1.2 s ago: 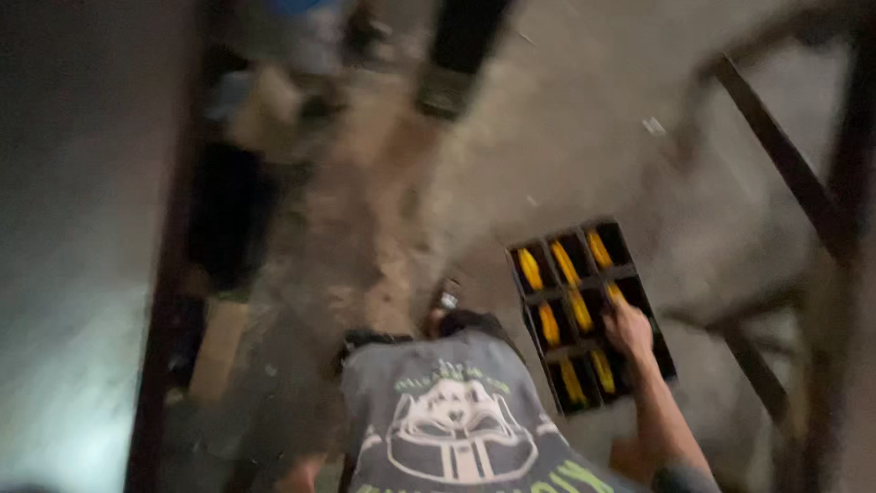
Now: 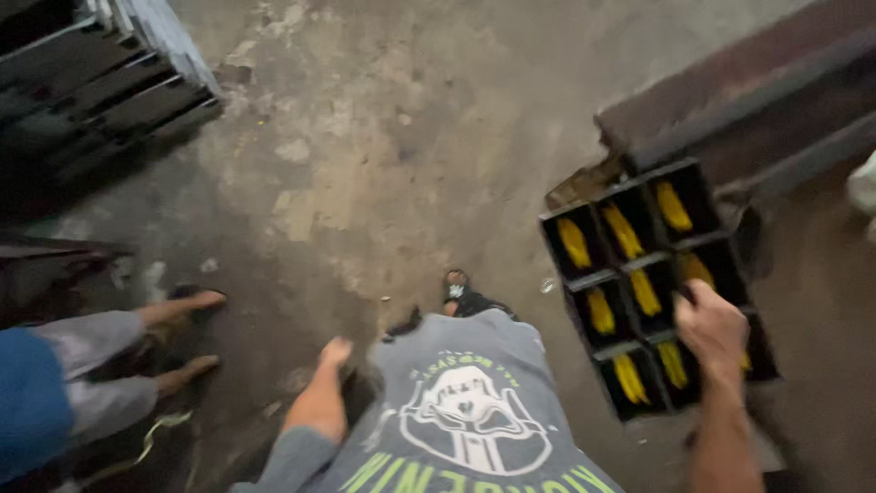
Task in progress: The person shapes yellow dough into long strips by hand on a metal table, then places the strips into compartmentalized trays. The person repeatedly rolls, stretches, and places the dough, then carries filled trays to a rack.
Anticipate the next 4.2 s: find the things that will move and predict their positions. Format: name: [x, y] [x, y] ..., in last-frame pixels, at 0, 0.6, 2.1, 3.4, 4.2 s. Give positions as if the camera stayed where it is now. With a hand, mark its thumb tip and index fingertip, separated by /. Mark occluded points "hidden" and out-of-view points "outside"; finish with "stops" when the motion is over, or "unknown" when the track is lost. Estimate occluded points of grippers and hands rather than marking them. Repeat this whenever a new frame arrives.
black nine-compartment tray of yellow dough strips: [652, 292] [557, 8] outside outside outside
left hand: [365, 333]/[362, 331] [329, 210]/[327, 222] outside outside outside
right hand: [680, 298]/[689, 291] outside outside outside outside

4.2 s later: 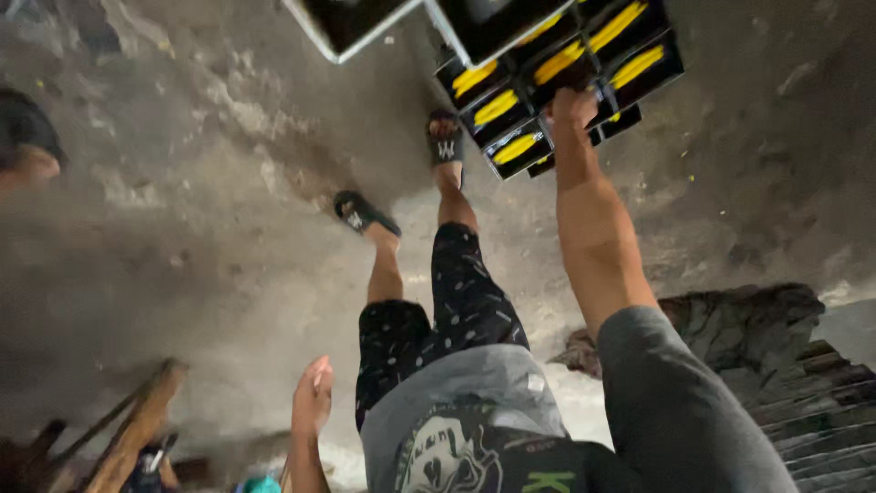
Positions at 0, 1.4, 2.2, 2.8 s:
black nine-compartment tray of yellow dough strips: [558, 64] [544, 51] [518, 72] [512, 95]
left hand: [331, 357]/[328, 345] [332, 357]/[328, 345] [343, 361]/[340, 349] [342, 372]/[338, 357]
right hand: [560, 63]/[565, 70] [528, 74]/[531, 81] [501, 87]/[521, 79] [476, 204]/[483, 192]

